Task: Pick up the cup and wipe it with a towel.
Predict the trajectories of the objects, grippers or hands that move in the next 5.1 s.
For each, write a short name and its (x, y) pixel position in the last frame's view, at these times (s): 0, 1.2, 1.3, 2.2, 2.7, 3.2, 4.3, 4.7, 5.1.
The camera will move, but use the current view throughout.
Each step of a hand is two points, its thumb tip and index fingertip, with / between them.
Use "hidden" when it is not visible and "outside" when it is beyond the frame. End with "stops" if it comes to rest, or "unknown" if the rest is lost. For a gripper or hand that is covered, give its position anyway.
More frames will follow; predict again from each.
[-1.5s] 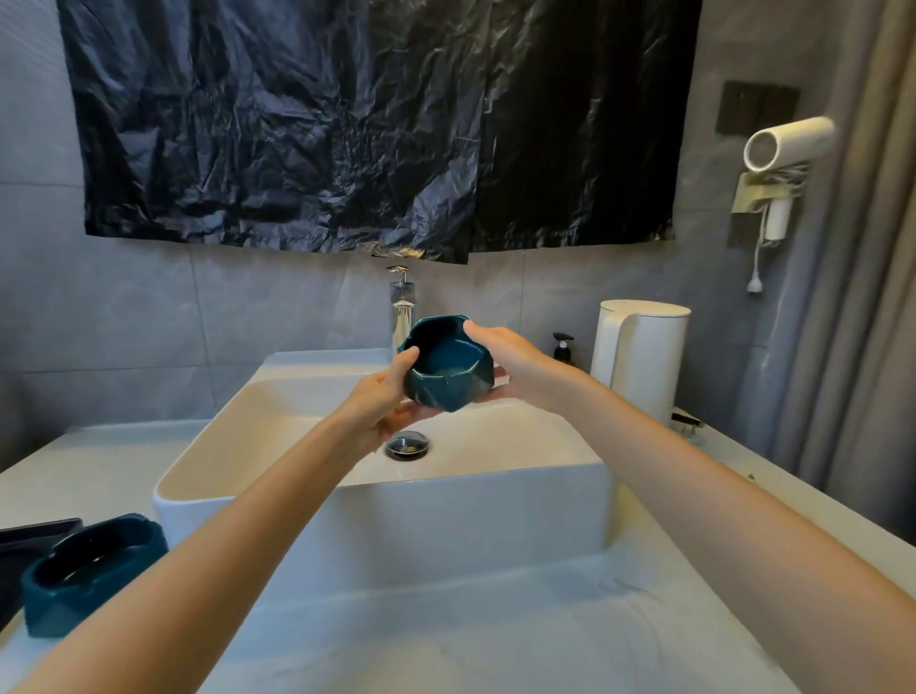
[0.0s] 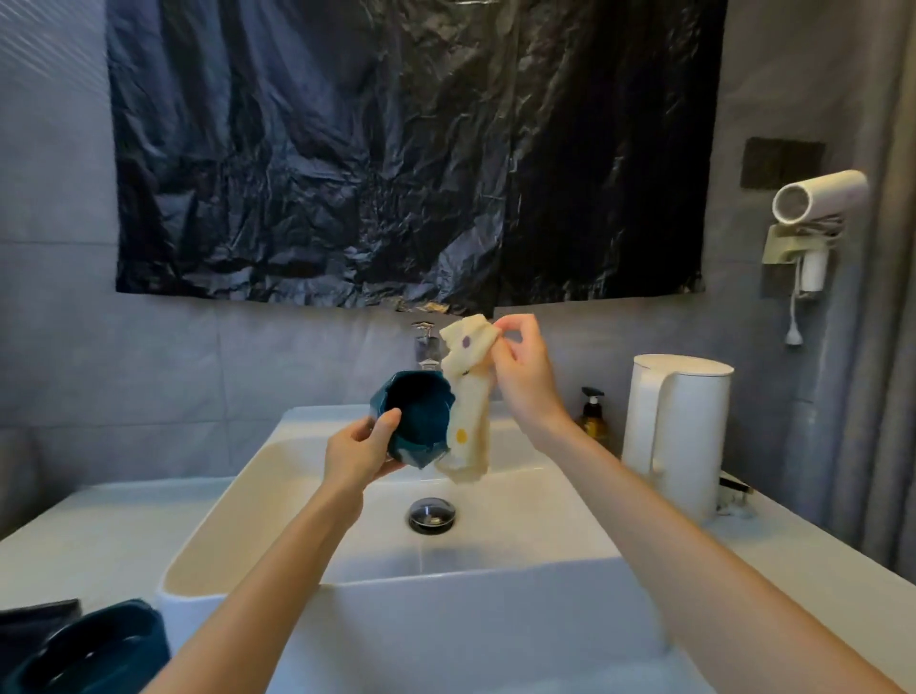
small teal faceted cup: (415, 416) (440, 448) (434, 434) (399, 436) (411, 440) (412, 440) (419, 442) (421, 449) (424, 452)
cream polka-dot towel: (468, 393) (434, 404) (477, 453) (430, 441) (446, 435) (437, 463) (419, 451) (432, 474) (433, 476)
left hand: (391, 412)/(394, 418) (424, 438)/(425, 423) (418, 428)/(418, 418) (398, 424)/(401, 433) (407, 433)/(408, 431) (408, 433)/(415, 442) (410, 431)/(417, 435) (404, 436)/(410, 439) (407, 441)/(410, 440)
right hand: (492, 331)/(489, 326) (446, 401)/(425, 391) (453, 394)/(445, 390) (439, 434)/(415, 415) (441, 438)/(422, 412) (464, 451)/(426, 437) (417, 454)/(416, 425) (426, 471)/(429, 478) (438, 482)/(421, 496)

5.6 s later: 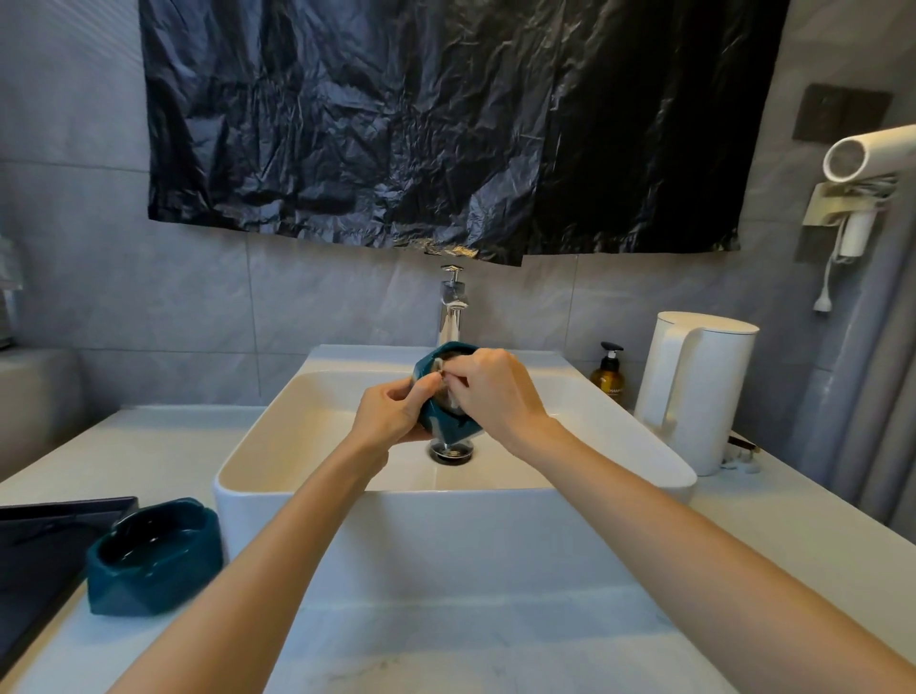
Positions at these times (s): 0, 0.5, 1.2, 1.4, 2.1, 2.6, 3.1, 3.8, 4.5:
small teal faceted cup: (448, 392) (444, 392) (437, 381) (446, 385) (465, 421) (458, 424) (458, 425) (458, 410) (451, 403)
cream polka-dot towel: (447, 386) (447, 395) (450, 391) (493, 331) (479, 412) (473, 416) (474, 419) (477, 401) (490, 419)
left hand: (435, 371)/(437, 380) (436, 374)/(431, 376) (419, 369)/(423, 377) (421, 371)/(422, 376) (447, 391)/(448, 391) (446, 393)/(442, 397) (447, 398)/(444, 399) (443, 389)/(440, 391) (429, 380)/(428, 385)
right hand: (445, 368)/(441, 373) (446, 395)/(438, 403) (470, 371)/(440, 386) (521, 315)/(496, 301) (459, 372)/(443, 360) (482, 380)/(484, 387) (476, 384)/(493, 403) (478, 354)/(477, 336) (478, 360)/(476, 350)

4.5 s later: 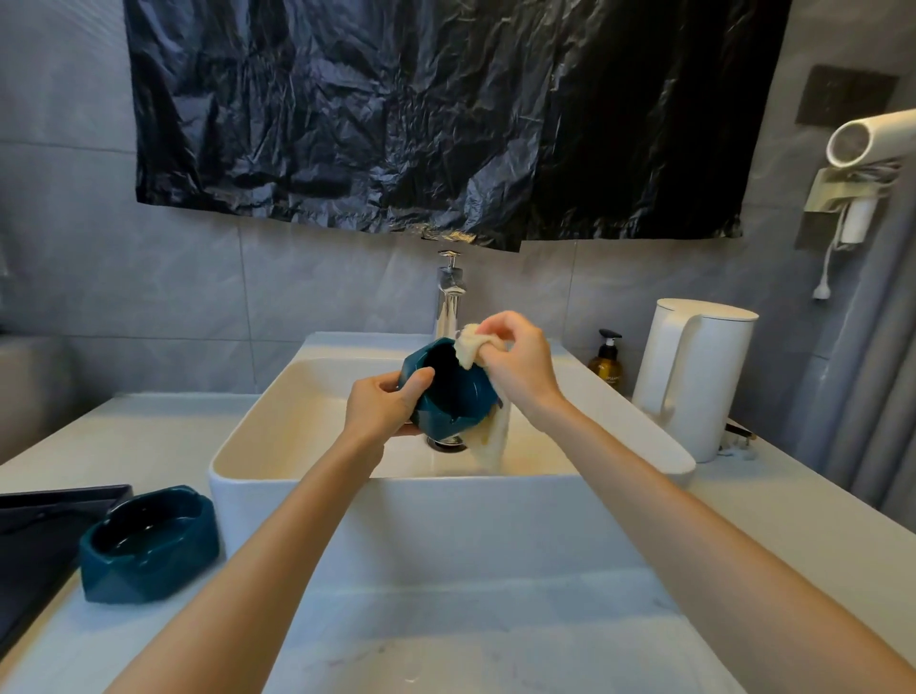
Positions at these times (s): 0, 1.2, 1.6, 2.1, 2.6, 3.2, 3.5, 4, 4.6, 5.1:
small teal faceted cup: (449, 389) (441, 366) (424, 355) (441, 360) (417, 346) (456, 356) (459, 369) (441, 373) (429, 353) (442, 357)
cream polka-dot towel: (488, 405) (503, 421) (458, 414) (500, 412) (461, 406) (513, 409) (526, 419) (489, 414) (463, 414) (489, 410)
left hand: (427, 366)/(426, 372) (428, 362)/(425, 357) (415, 354)/(408, 346) (427, 359)/(427, 354) (403, 346)/(403, 350) (455, 361)/(424, 338) (454, 379)/(445, 368) (435, 379)/(426, 371) (427, 366)/(414, 351) (437, 367)/(426, 347)
right hand: (477, 346)/(474, 336) (474, 342)/(475, 335) (464, 355)/(464, 371) (480, 334)/(483, 331) (458, 345)/(462, 362) (496, 340)/(497, 356) (483, 323)/(484, 325) (482, 353)/(480, 348) (471, 360)/(467, 374) (479, 337)/(476, 342)

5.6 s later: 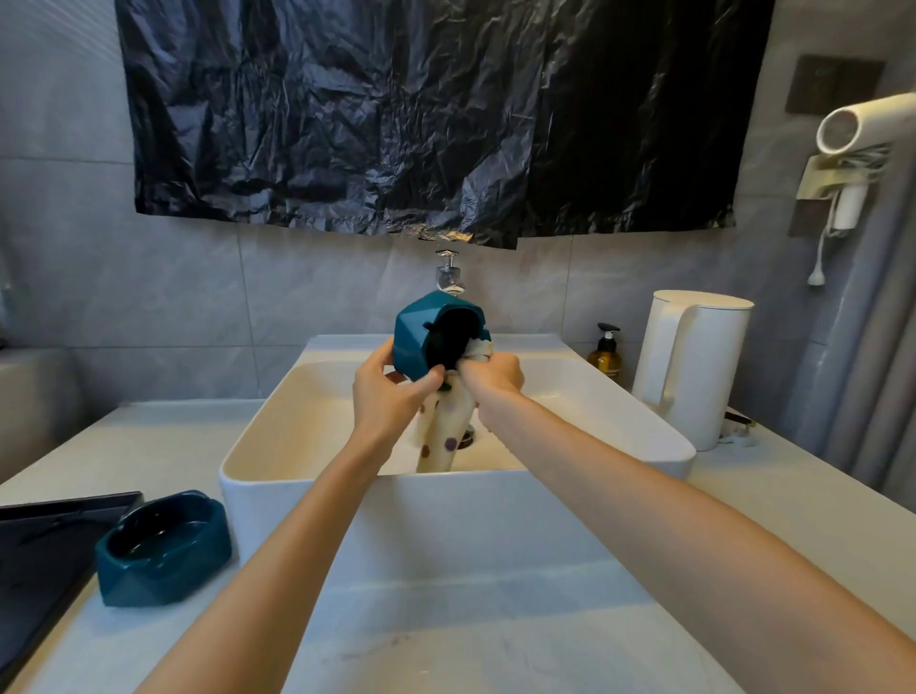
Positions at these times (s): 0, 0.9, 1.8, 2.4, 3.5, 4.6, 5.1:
small teal faceted cup: (438, 336) (436, 358) (441, 364) (433, 356) (436, 331) (431, 357) (423, 349)
cream polka-dot towel: (451, 409) (471, 406) (486, 349) (481, 402) (447, 397) (465, 362) (510, 377)
left hand: (440, 364)/(421, 344) (429, 367)/(414, 349) (424, 369)/(417, 363) (431, 365)/(420, 348) (434, 349)/(416, 331) (422, 364)/(418, 346) (409, 360)/(401, 340)
right hand: (459, 364)/(466, 366) (482, 336)/(474, 340) (482, 287)/(492, 295) (476, 337)/(474, 346) (475, 357)/(474, 352) (464, 321)/(453, 313) (489, 318)/(498, 324)

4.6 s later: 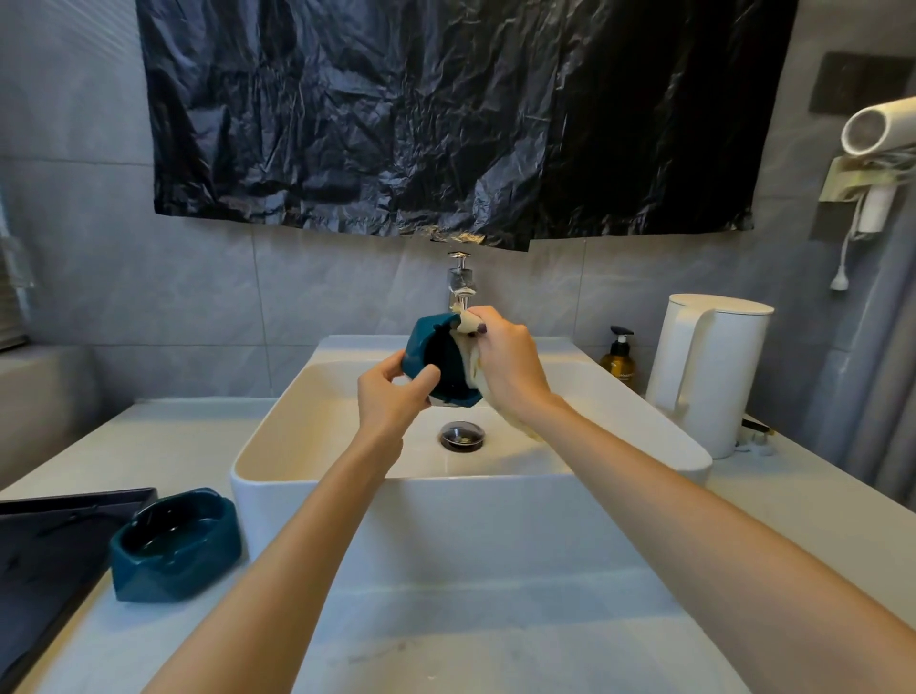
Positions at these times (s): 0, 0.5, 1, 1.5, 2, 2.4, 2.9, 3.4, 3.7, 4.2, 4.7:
small teal faceted cup: (442, 359) (435, 351) (443, 373) (462, 359) (491, 349) (489, 345) (476, 362) (475, 386) (464, 394) (479, 378) (487, 369)
cream polka-dot towel: (477, 365) (521, 381) (471, 372) (497, 411) (503, 399) (496, 408) (532, 383) (506, 408) (474, 411) (505, 420) (521, 415)
left hand: (433, 366)/(429, 347) (420, 362)/(413, 342) (440, 377)/(437, 346) (444, 370)/(445, 338) (436, 346)/(441, 350) (466, 318)/(488, 331) (470, 331)/(469, 338) (480, 373)/(481, 363) (475, 369)/(471, 367) (483, 375)/(484, 364) (494, 379)/(499, 358)
right hand: (476, 323)/(464, 315) (501, 321)/(510, 326) (442, 331)/(424, 308) (486, 338)/(480, 308) (520, 334)/(529, 311) (502, 344)/(521, 314) (540, 311)/(543, 298) (496, 341)/(458, 328) (462, 345)/(436, 339) (476, 319)/(448, 330) (477, 308)/(460, 340)

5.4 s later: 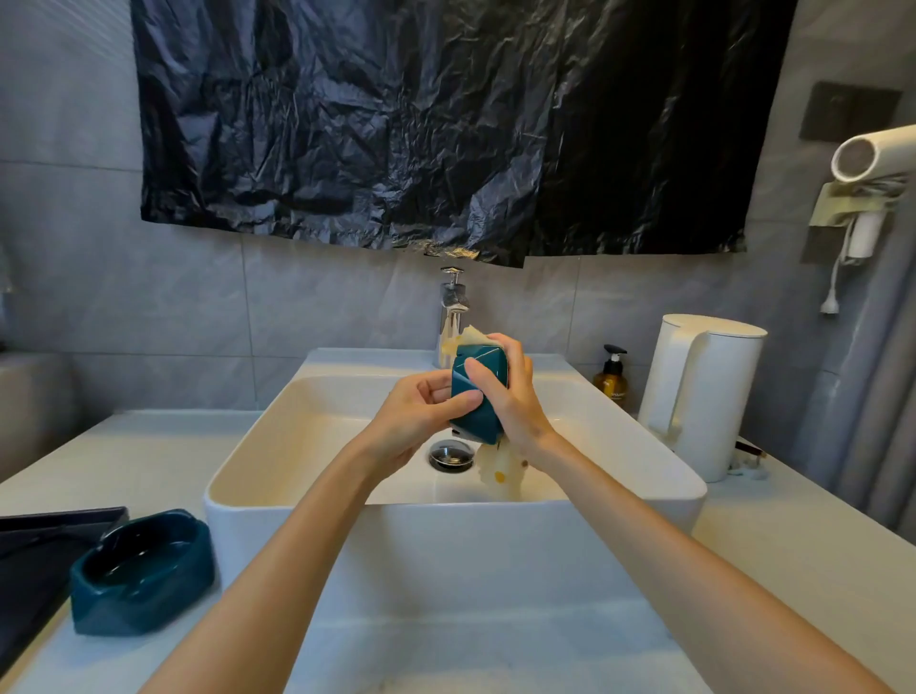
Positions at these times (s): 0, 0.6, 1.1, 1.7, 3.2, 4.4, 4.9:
cream polka-dot towel: (501, 451) (491, 436) (483, 405) (506, 454) (504, 440) (502, 393) (507, 440)
left hand: (477, 396)/(484, 383) (475, 394)/(475, 381) (472, 391)/(470, 377) (487, 411)/(491, 390) (485, 398)/(485, 380) (488, 409)/(496, 398) (487, 405)/(490, 389)
right hand: (465, 362)/(477, 340) (477, 341)/(451, 348) (473, 353)/(443, 363) (485, 342)/(469, 377) (483, 329)/(463, 348) (494, 369)/(479, 357) (485, 332)/(463, 355)

